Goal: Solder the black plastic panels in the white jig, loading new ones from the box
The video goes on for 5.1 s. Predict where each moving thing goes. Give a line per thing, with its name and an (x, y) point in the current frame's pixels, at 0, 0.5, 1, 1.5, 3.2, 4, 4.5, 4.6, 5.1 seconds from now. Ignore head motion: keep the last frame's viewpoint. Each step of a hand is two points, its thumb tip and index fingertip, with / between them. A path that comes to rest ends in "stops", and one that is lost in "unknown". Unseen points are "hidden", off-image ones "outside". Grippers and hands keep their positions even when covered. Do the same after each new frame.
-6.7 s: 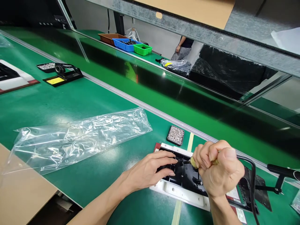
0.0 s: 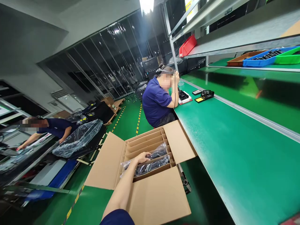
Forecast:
black plastic panel: (145, 157) (140, 149) (169, 152) (200, 156) hidden hidden hidden hidden hidden
clear plastic bag: (147, 156) (142, 149) (170, 150) (186, 150) (238, 138) stops
left hand: (153, 159)/(152, 156) (144, 146)/(145, 144) (167, 143)/(177, 141) (204, 152)/(222, 157) outside unknown

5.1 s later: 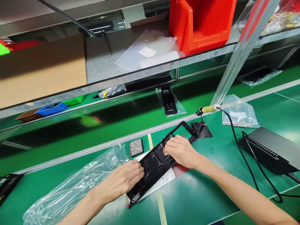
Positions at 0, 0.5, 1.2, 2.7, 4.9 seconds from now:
black plastic panel: (160, 161) (158, 164) (158, 168) (166, 161) (166, 161)
left hand: (141, 177)/(146, 177) (142, 166)/(147, 168) (140, 169)/(149, 170) (137, 144)/(139, 147) (155, 173)/(159, 167)
right hand: (166, 150)/(167, 154) (165, 154)/(167, 158) (167, 156)/(167, 161) (175, 153)/(170, 151) unknown

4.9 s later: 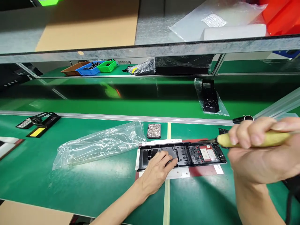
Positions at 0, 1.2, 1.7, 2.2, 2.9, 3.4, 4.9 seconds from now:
left hand: (170, 164)/(177, 160) (145, 157)/(148, 153) (148, 138)/(150, 133) (156, 132)/(158, 134) (173, 148)/(173, 150) (175, 148)/(172, 151) (146, 131)/(149, 130)

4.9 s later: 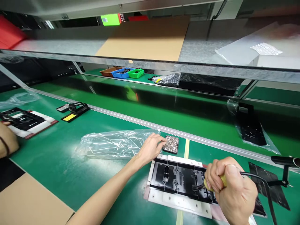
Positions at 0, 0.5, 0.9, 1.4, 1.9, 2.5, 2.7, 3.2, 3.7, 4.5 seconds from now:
left hand: (165, 143)/(167, 143) (168, 142)/(167, 145) (169, 141)/(166, 145) (168, 141)/(167, 146) (167, 141)/(167, 146) (167, 141)/(167, 146) (167, 143)/(167, 146) (169, 145)/(168, 149) (172, 154)/(172, 158) (177, 166)/(176, 170)

